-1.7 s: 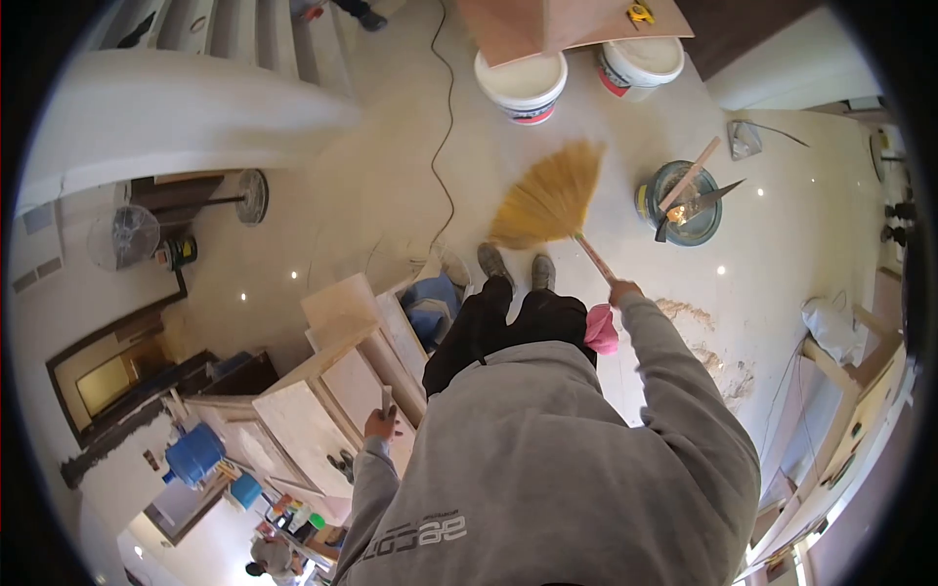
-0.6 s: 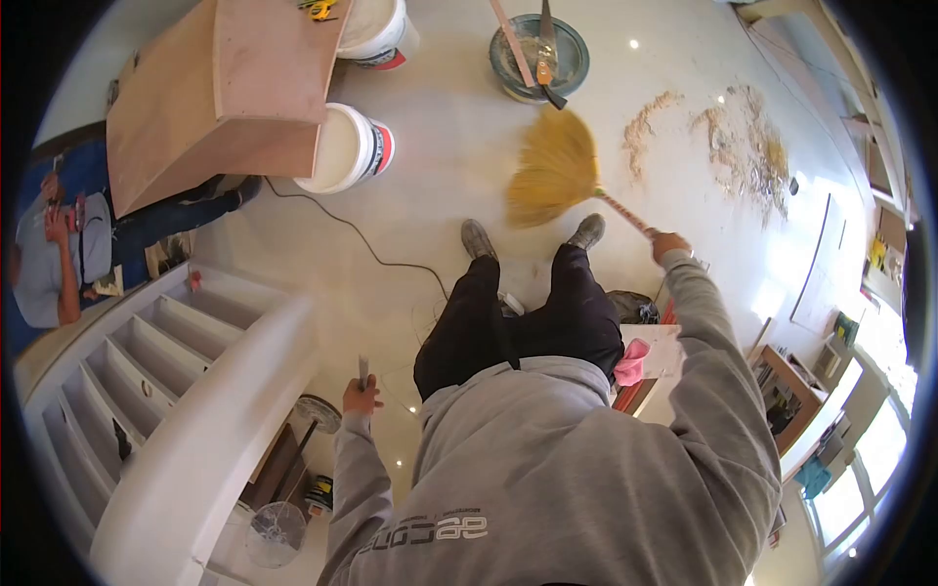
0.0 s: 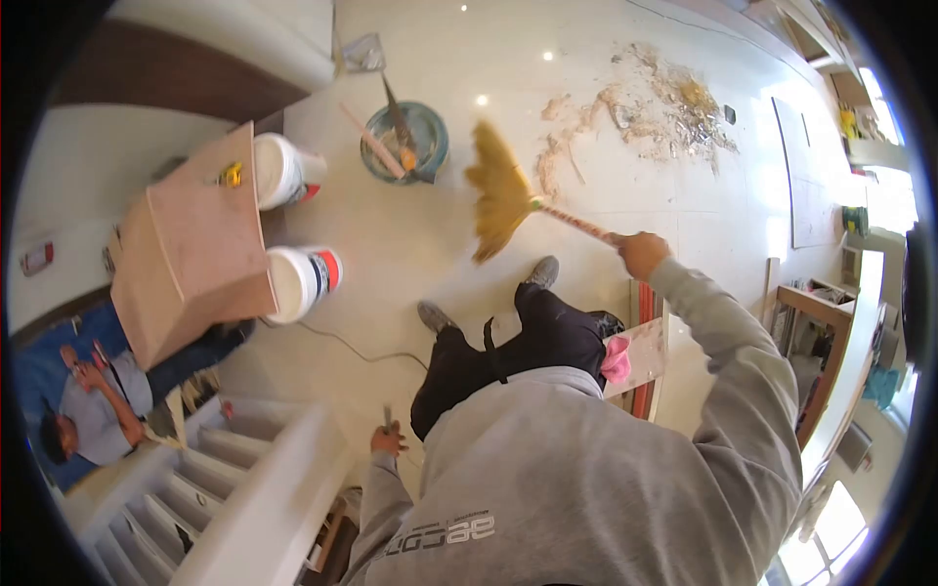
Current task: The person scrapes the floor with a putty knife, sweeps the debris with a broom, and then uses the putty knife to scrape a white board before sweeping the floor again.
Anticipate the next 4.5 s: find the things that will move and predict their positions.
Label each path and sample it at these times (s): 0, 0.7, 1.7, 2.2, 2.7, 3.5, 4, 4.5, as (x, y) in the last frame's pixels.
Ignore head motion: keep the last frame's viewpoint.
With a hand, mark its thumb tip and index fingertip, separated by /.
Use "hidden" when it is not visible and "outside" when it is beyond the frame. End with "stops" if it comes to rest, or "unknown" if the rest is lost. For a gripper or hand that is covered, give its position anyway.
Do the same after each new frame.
yellow grass broom: (520, 201) (661, 122) (560, 54) (617, 12) (403, 14) outside outside (409, 2)
metal putty knife: (388, 420) (410, 401) (515, 325) (551, 285) (396, 165) (389, 84) (381, 102) (398, 150)
left hand: (398, 422)/(394, 432) (427, 401)/(413, 415) (531, 317)/(529, 341) (557, 272)/(564, 300) (410, 155)/(416, 179) (398, 71)/(393, 96) (402, 102)/(397, 125) (405, 142)/(420, 167)
right hand: (626, 252)/(615, 240) (707, 156)/(706, 157) (634, 75)/(632, 78) (695, 23)/(694, 29) (486, 14)/(481, 16) outside outside outside

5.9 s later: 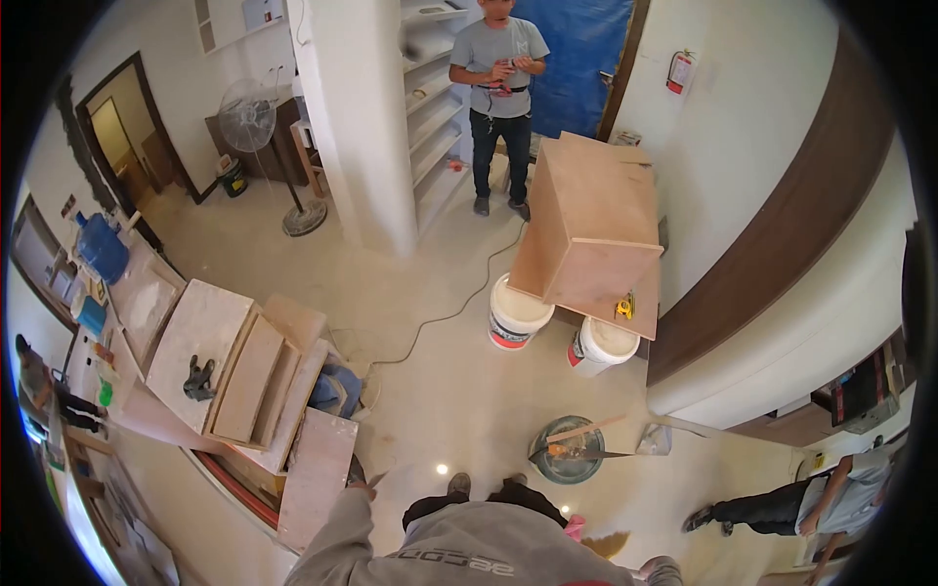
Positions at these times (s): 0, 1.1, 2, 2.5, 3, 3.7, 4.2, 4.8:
yellow grass broom: (607, 546) (573, 517) (476, 413) (476, 353) (481, 439) (503, 576) (493, 529) (509, 574)
metal putty knife: (375, 481) (435, 331) (371, 308) (399, 316) (383, 350) (420, 376) (441, 386) (464, 375)
left hand: (375, 491)/(365, 493) (434, 337)/(425, 336) (362, 313)/(356, 312) (392, 320)/(388, 316) (375, 355)/(369, 346) (411, 380)/(406, 370) (430, 388)/(424, 379) (454, 381)/(448, 371)
right hand: (645, 570)/(647, 570) (581, 535)/(582, 536) (491, 459)/(497, 465) (483, 423)/(488, 420) (455, 512)/(461, 507) outside (448, 577)/(451, 577) outside

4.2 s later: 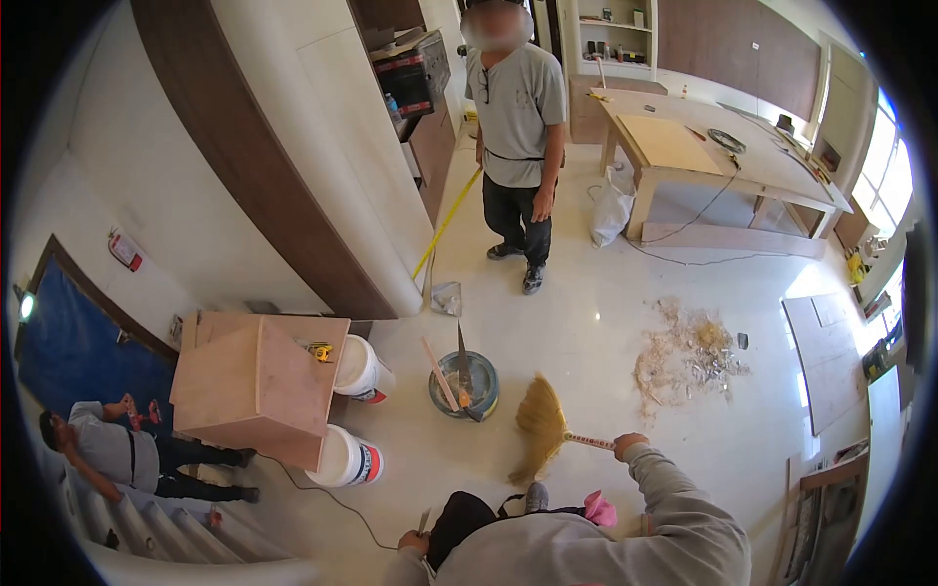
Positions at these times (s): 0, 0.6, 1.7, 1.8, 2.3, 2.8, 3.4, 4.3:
yellow grass broom: (554, 434) (593, 403) (540, 393) (542, 394) (545, 383) (541, 362) (526, 350) (585, 337)
metal putty knife: (424, 523) (408, 503) (438, 483) (453, 484) (465, 491) (463, 472) (463, 470) (457, 457)
left hand: (429, 533)/(422, 539) (416, 512)/(410, 518) (446, 491)/(436, 499) (463, 492)/(454, 502) (474, 503)/(464, 510) (472, 483)/(465, 489) (471, 480)/(462, 488) (464, 465)/(456, 473)
right hand: (619, 450)/(618, 447) (633, 404)/(638, 402) (590, 396)/(595, 394) (588, 400)/(593, 399) (562, 397)/(561, 387) (560, 350)/(564, 352) (561, 350)/(562, 352) (607, 328)/(612, 329)

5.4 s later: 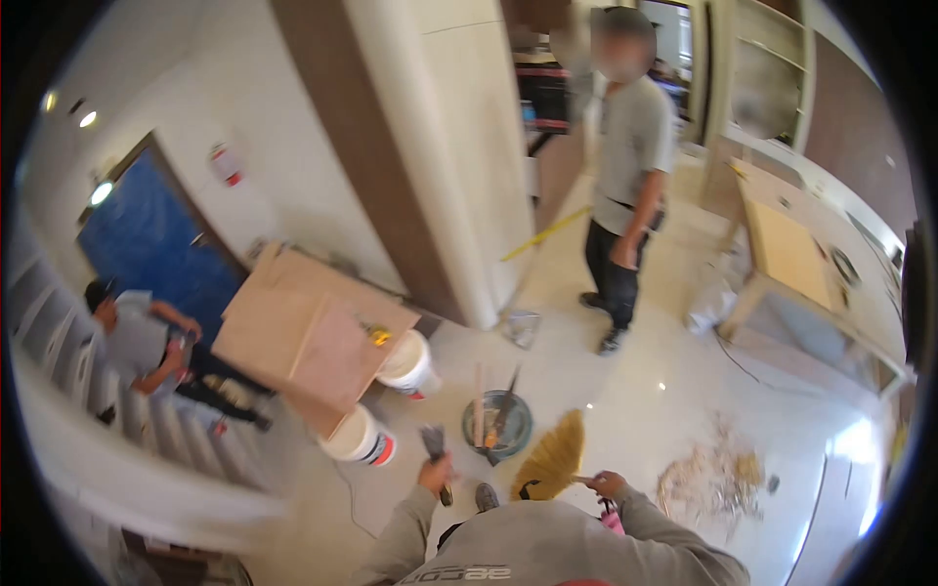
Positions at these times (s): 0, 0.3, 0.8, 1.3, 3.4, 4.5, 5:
yellow grass broom: (561, 467) (562, 470) (564, 470) (559, 468) hidden (529, 474) (543, 472)
metal putty knife: (435, 451) (336, 371) (386, 454) (409, 486) hidden hidden hidden
left hand: (448, 453)/(448, 462) (343, 366)/(365, 377) (419, 547)/(409, 557) (425, 487)/(420, 493) unknown
right hand: (588, 484)/(592, 483) (587, 486)/(592, 486) (618, 484)/(613, 488) (585, 478)/(585, 481) unknown

